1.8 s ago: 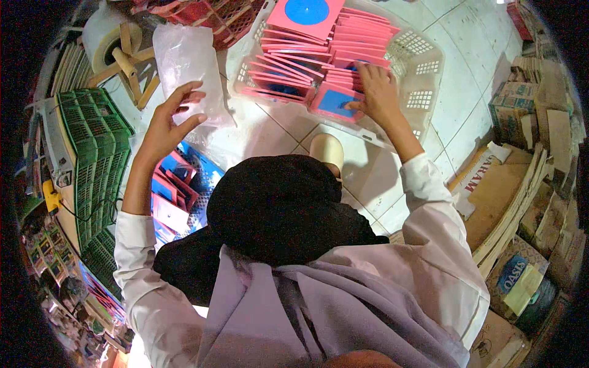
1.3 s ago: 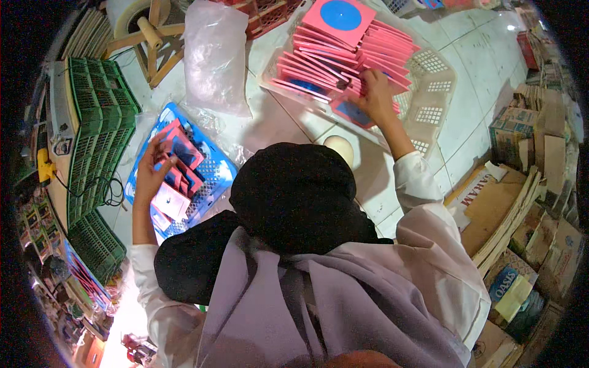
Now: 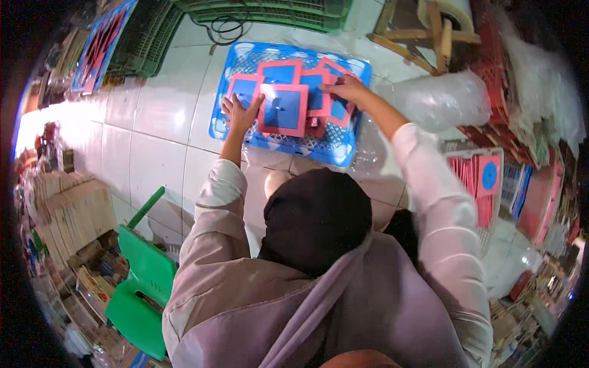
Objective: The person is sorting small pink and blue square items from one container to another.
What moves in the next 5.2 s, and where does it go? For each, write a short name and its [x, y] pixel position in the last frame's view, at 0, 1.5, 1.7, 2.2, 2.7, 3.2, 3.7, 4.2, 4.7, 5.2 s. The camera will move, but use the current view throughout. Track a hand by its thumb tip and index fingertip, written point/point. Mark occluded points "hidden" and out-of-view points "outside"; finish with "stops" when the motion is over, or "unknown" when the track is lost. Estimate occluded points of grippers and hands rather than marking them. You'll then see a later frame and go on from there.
bunch of pink and blue squares: [316, 94] [301, 103] [307, 109] [333, 98] [353, 114] [352, 119] [362, 121] [362, 121] [461, 139] [493, 250]
bunch of pink and blue squares: [271, 106] [242, 105] [246, 104] [249, 97] [257, 112] [273, 142] [339, 138] [340, 135] [351, 138] [360, 141]
left hand: [261, 97]/[231, 94] [233, 97]/[235, 92] [237, 97]/[239, 95] [241, 96]/[239, 88] [249, 123]/[243, 112] [260, 156]/[254, 138] [327, 138]/[330, 119] [323, 138]/[329, 108] [338, 145]/[348, 121] [327, 134]/[344, 113]
right hand: [318, 97]/[332, 90] [301, 90]/[307, 72] [314, 101]/[313, 82] [348, 95]/[345, 68] [382, 135]/[380, 110] [371, 137]/[371, 109] [378, 142]/[378, 117] [385, 141]/[384, 112] [475, 157]/[492, 136] [493, 260]/[504, 254]

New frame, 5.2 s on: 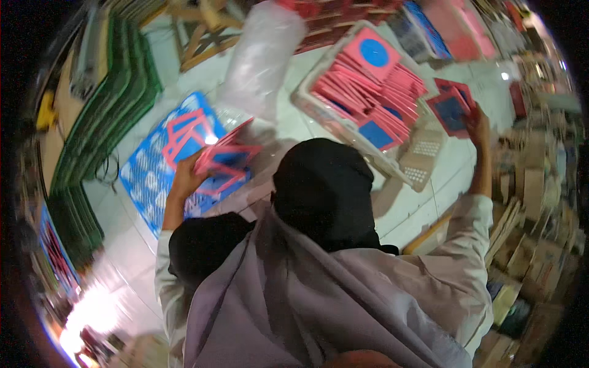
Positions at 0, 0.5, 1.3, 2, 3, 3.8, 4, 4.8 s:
bunch of pink and blue squares: [452, 109] [447, 121] [418, 123] [439, 136] stops
bunch of pink and blue squares: [225, 158] [200, 85] [449, 89] [424, 90] [405, 92] [449, 83] [464, 101] [398, 132]
left hand: [212, 173]/[208, 147] [148, 121]/[145, 93] [379, 79]/[384, 59] [388, 84]/[402, 69] [366, 82]/[377, 71] [391, 64]/[395, 50] [415, 82]/[417, 67] [368, 120]/[377, 119]
right hand: [464, 117]/[469, 101] [452, 120]/[462, 113] [427, 120]/[440, 114] [420, 94]/[415, 79] [449, 124]/[453, 127] [434, 108]/[436, 109] [435, 122]/[433, 120] [378, 147]/[378, 134]

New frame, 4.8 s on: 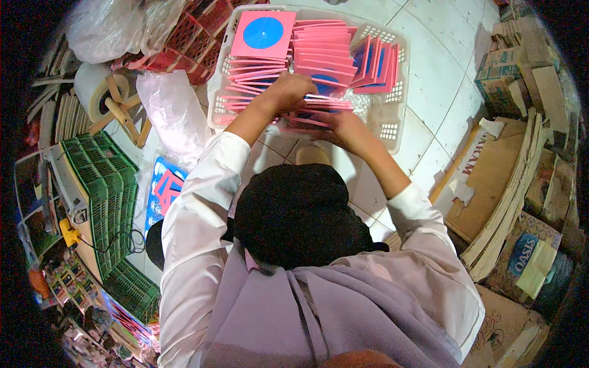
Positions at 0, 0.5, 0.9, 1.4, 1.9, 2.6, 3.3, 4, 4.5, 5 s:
bunch of pink and blue squares: [320, 107] [299, 101] [316, 100] stops
stack of pink and blue squares: [168, 190] [168, 190] [168, 190] [174, 191] [142, 221] [255, 26] [257, 38] [383, 116] [370, 107] [366, 111]
left hand: [301, 100]/[312, 93] [276, 93]/[282, 81] [156, 210]/[155, 210] [168, 211]/[160, 211] [146, 233]/[139, 233] [237, 42]/[228, 23] [255, 46]/[249, 32] [371, 99]/[359, 92] [350, 125]/[348, 115] [169, 119]/[176, 105]
right hand: [317, 128]/[311, 113] [301, 103]/[306, 76] [328, 94]/[339, 69] [363, 124]/[374, 106] [347, 119]/[357, 96] [277, 48]/[291, 15] [278, 56]/[294, 13] [395, 121]/[419, 101] [360, 129]/[376, 106] [372, 85]/[379, 80]

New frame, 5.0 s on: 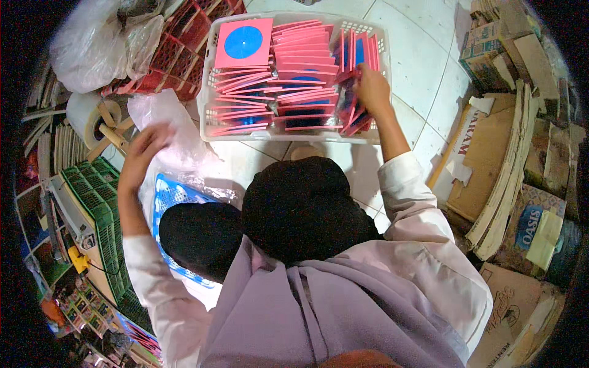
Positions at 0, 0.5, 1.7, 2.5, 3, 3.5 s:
white plastic basket: [296, 78] [296, 78] [296, 78] [295, 79] [291, 75] [270, 66]
stack of pink and blue squares: [354, 106] [366, 108] [354, 96] stops
left hand: [162, 138]/[168, 123] [199, 196]/[186, 215] [146, 165]/[127, 154] [205, 80]/[194, 69] [223, 123]/[224, 127] [245, 135]/[246, 139]
right hand: [356, 80]/[363, 73] [361, 89]/[374, 80] [353, 114]/[361, 112] [362, 104]/[374, 98] [378, 41]/[380, 45] outside/[333, 2]

